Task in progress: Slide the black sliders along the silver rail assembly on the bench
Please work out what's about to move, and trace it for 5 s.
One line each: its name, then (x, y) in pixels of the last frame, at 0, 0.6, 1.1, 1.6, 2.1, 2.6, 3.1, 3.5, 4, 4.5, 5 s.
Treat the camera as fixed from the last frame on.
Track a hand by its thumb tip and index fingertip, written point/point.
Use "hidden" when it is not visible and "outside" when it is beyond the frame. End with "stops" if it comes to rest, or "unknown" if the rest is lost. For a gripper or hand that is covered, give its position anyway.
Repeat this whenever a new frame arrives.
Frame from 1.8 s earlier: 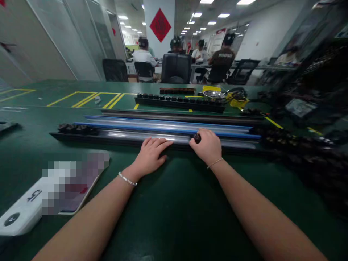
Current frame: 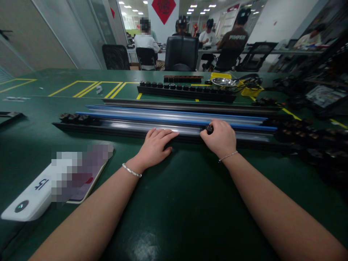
black slider block: (210, 129) (211, 130) (212, 130) (217, 130) (219, 130) (222, 130) (224, 130) (227, 131) (228, 130) (230, 131) (233, 130)
right hand: (206, 130)/(208, 130) (207, 131)/(209, 130) (209, 131)/(210, 128) (212, 131)/(214, 129) (215, 132)/(217, 131) (217, 132)/(218, 128) (219, 132)/(221, 126) (222, 132)/(223, 130) (224, 132)/(225, 131) (225, 133)/(226, 130) (227, 132)/(227, 130)

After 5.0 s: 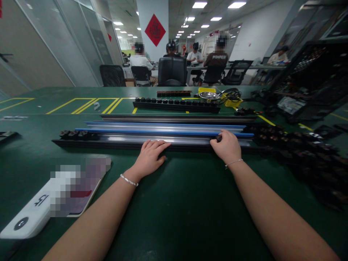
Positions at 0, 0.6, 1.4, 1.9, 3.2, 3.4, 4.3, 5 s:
black slider block: (219, 138) (225, 138) (231, 139) (235, 139) (242, 139) (242, 139) (249, 139) (252, 139)
right hand: (214, 140)/(215, 137) (220, 140)/(222, 139) (226, 140)/(228, 137) (230, 140)/(232, 137) (236, 140)/(238, 138) (236, 140)/(238, 138) (243, 140)/(245, 138) (245, 140)/(247, 139)

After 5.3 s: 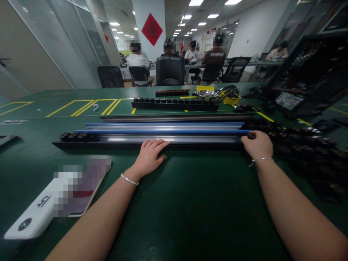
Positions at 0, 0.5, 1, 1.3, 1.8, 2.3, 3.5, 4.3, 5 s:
black slider block: (252, 136) (258, 135) (260, 135) (261, 135) (261, 135) (262, 136) (257, 129) hidden hidden
right hand: (244, 137)/(247, 135) (251, 136)/(255, 133) (254, 136)/(258, 130) (256, 136)/(258, 132) (258, 137)/(257, 133) (260, 138)/(255, 133) (258, 131)/(254, 127) (263, 124)/(256, 121) (226, 136)/(221, 129)

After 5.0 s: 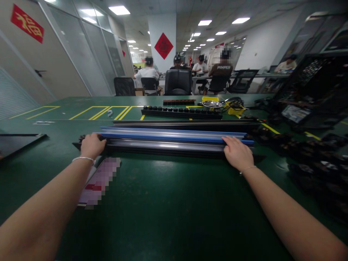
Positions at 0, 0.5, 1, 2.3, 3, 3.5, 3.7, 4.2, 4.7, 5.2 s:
black slider block: (102, 140) (104, 141) (108, 141) (113, 142) (119, 141) (121, 142) (122, 142) (125, 142) stops
left hand: (106, 139)/(100, 136) (108, 139)/(101, 136) (111, 139)/(104, 139) (115, 141)/(108, 139) (121, 141)/(114, 140) (124, 142)/(117, 140) (124, 142)/(117, 140) (126, 142)/(119, 140) stops

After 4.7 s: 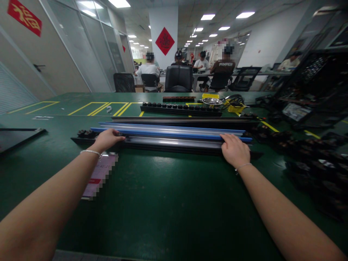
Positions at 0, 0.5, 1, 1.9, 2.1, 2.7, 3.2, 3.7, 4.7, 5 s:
black slider block: (124, 138) (126, 138) (129, 138) (134, 139) (134, 138) (135, 138) (136, 139) (138, 138) (142, 140) (146, 140)

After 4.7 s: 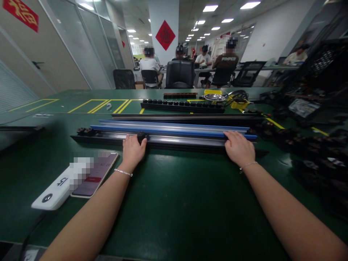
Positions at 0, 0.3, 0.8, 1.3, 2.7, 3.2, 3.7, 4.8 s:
black slider block: (142, 138) (146, 138) (149, 138) (151, 137) (156, 137) (161, 137) (163, 137) (165, 137)
left hand: (145, 139)/(139, 137) (148, 141)/(142, 137) (150, 141)/(145, 137) (151, 144)/(146, 137) (156, 146)/(152, 136) (158, 148)/(156, 136) (160, 149)/(159, 138) (160, 150)/(161, 138)
right hand: (228, 140)/(224, 132) (229, 140)/(224, 132) (229, 140)/(224, 132) (231, 141)/(225, 132) (232, 140)/(228, 133) (218, 142)/(215, 135) (213, 145)/(210, 142) (213, 145)/(210, 143)

